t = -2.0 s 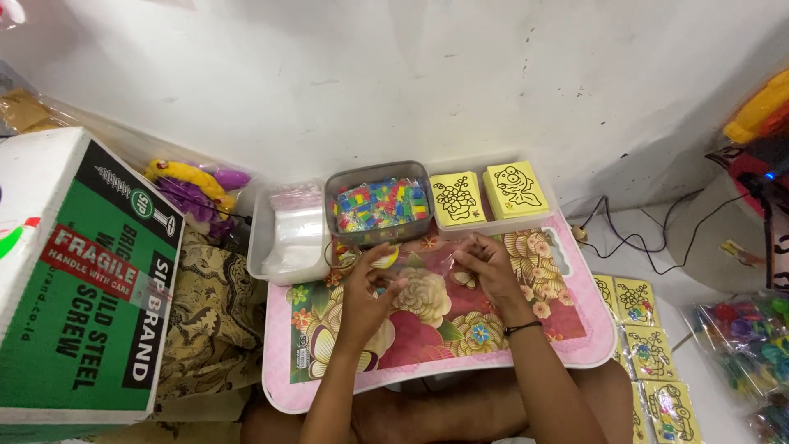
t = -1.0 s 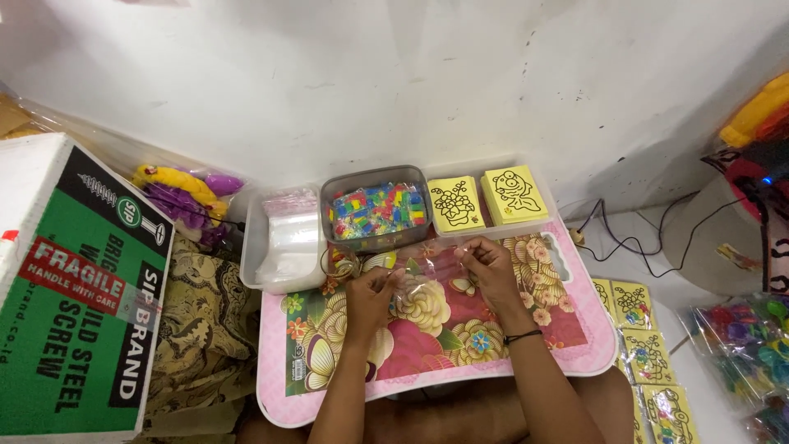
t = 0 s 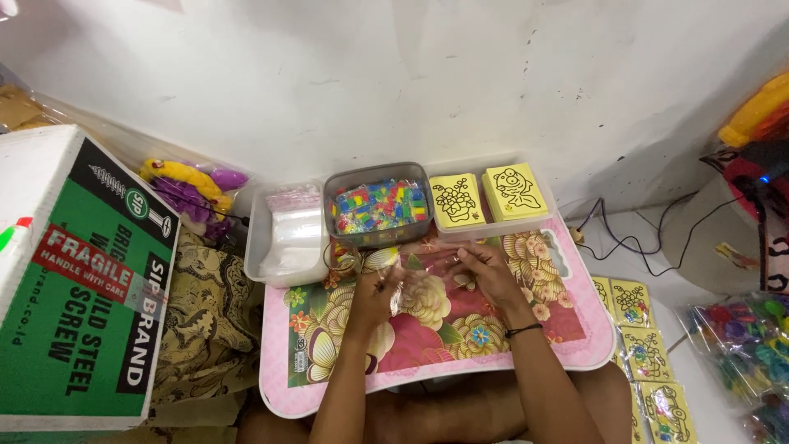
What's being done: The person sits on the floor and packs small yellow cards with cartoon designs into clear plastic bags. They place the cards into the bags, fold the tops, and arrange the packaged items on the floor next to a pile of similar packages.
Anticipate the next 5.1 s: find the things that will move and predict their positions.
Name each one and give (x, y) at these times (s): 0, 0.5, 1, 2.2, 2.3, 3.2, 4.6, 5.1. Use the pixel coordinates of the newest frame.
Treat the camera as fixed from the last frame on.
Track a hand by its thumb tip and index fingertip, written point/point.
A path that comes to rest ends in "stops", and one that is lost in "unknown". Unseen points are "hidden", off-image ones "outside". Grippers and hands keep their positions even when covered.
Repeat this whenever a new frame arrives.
clear plastic bag: (427, 270) (424, 267) (424, 264) (425, 261) (427, 259) hidden (407, 286) (432, 263)
left hand: (404, 270)/(398, 298) (407, 277)/(405, 274) stops
right hand: (459, 251)/(446, 248) (457, 248)/(440, 246) (456, 250)/(438, 249) (468, 245)/(449, 239) (475, 242)/(456, 229) (349, 262)/(340, 263) (388, 245)/(380, 205) (489, 248)/(499, 217)

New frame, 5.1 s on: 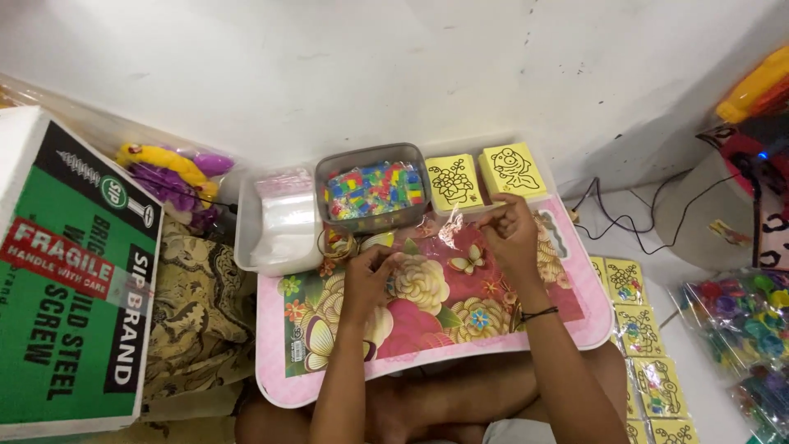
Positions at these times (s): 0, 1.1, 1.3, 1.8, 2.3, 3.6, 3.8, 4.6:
right hand: (485, 228)/(495, 195) (471, 252)/(475, 247) (474, 252)/(475, 248) (472, 237)/(481, 243) (476, 252)/(476, 250) (486, 236)/(487, 232) stops

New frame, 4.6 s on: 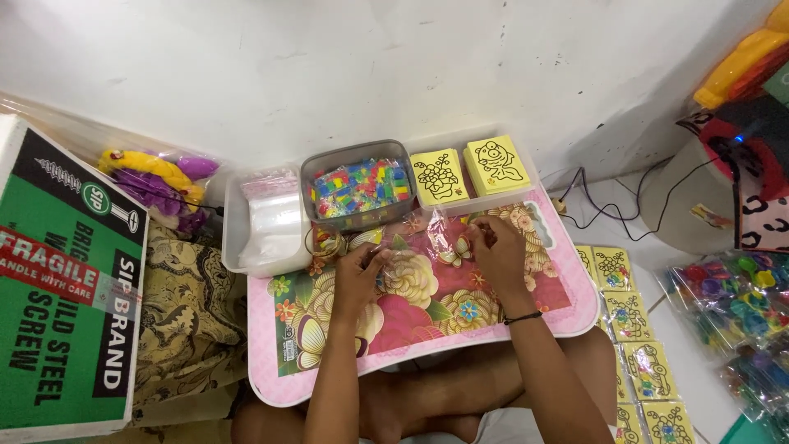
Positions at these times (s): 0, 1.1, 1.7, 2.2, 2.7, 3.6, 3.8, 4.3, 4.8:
right hand: (471, 227)/(473, 225) (477, 222)/(476, 221) (469, 230)/(470, 229) (470, 231)/(471, 230) (471, 232)/(481, 209) (461, 231)/(465, 224) (453, 243)/(456, 235) (462, 231)/(461, 228) (467, 226)/(468, 229)

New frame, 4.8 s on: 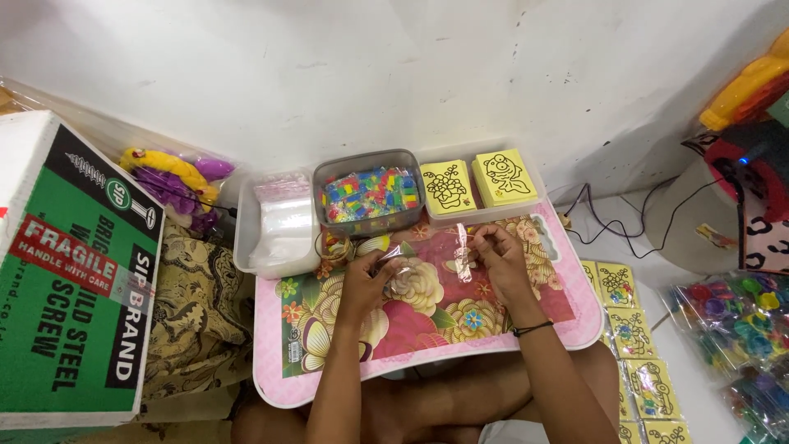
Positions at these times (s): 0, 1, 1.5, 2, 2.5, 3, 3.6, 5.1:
clear plastic bag: (432, 257) (426, 249) (423, 245) (421, 245) (423, 246) (421, 247) stops
yellow card with flower pot drawing: (446, 187) (446, 187) (446, 187) (445, 181) (446, 180) (453, 173) (479, 196) (471, 220)
left hand: (400, 262)/(398, 269) (394, 255)/(397, 264) (392, 249)/(395, 261) (387, 247)/(395, 255) (388, 249)/(395, 256) (388, 248)/(395, 260) (383, 247)/(391, 261) (391, 252)/(396, 265)
right hand: (477, 235)/(478, 238) (467, 252)/(464, 244) (473, 201)/(476, 194) (453, 197)/(474, 187) (453, 197)/(476, 182) (465, 187)/(476, 184) (475, 212)/(521, 164) (498, 227)/(481, 213)

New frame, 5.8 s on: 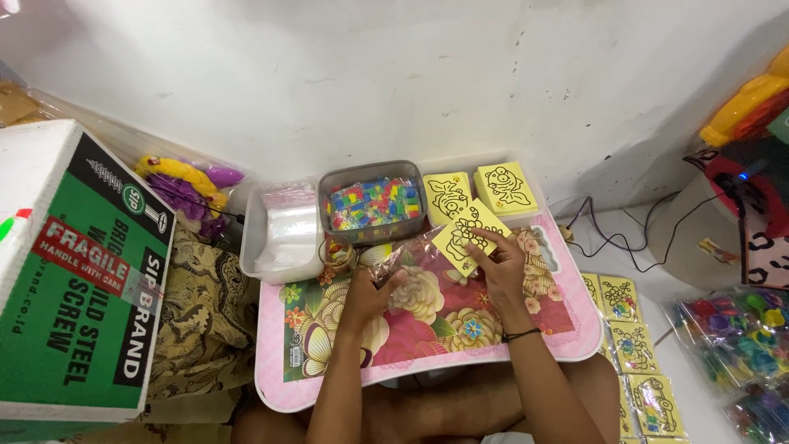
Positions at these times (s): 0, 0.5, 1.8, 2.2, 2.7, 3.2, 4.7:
yellow card with flower pot drawing: (471, 237) (464, 243) (424, 261) (414, 264) (412, 265) (413, 260) (400, 262)
left hand: (403, 278)/(399, 289) (404, 276)/(407, 283) (397, 275)/(396, 268) (397, 274)/(392, 263) (403, 278)/(393, 260) (390, 268)/(395, 269) (381, 260)/(388, 291)
right hand: (465, 249)/(472, 230) (459, 253)/(470, 233) (445, 263)/(457, 249) (446, 259)/(447, 249) (440, 267)/(445, 249) (444, 262)/(447, 253) (454, 255)/(446, 259)

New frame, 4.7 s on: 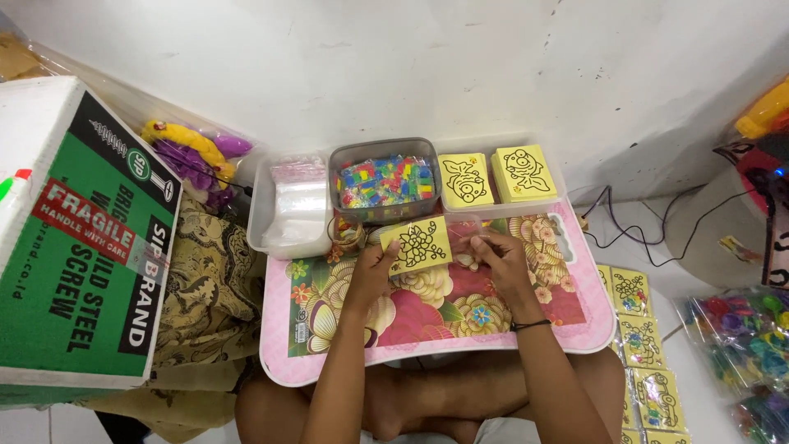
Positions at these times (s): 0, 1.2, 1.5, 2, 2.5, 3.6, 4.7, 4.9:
left hand: (396, 241)/(402, 273) (404, 248)/(403, 275) (391, 240)/(404, 262) (382, 238)/(399, 246) (385, 236)/(405, 248) (395, 239)/(396, 267) (406, 258)/(405, 261) (406, 257)/(406, 258)
right hand: (472, 239)/(462, 243) (462, 252)/(453, 233) (509, 243)/(496, 233) (484, 245)/(485, 236) (478, 244)/(478, 242) (470, 244)/(479, 228) (447, 249)/(464, 228) (448, 250)/(466, 232)

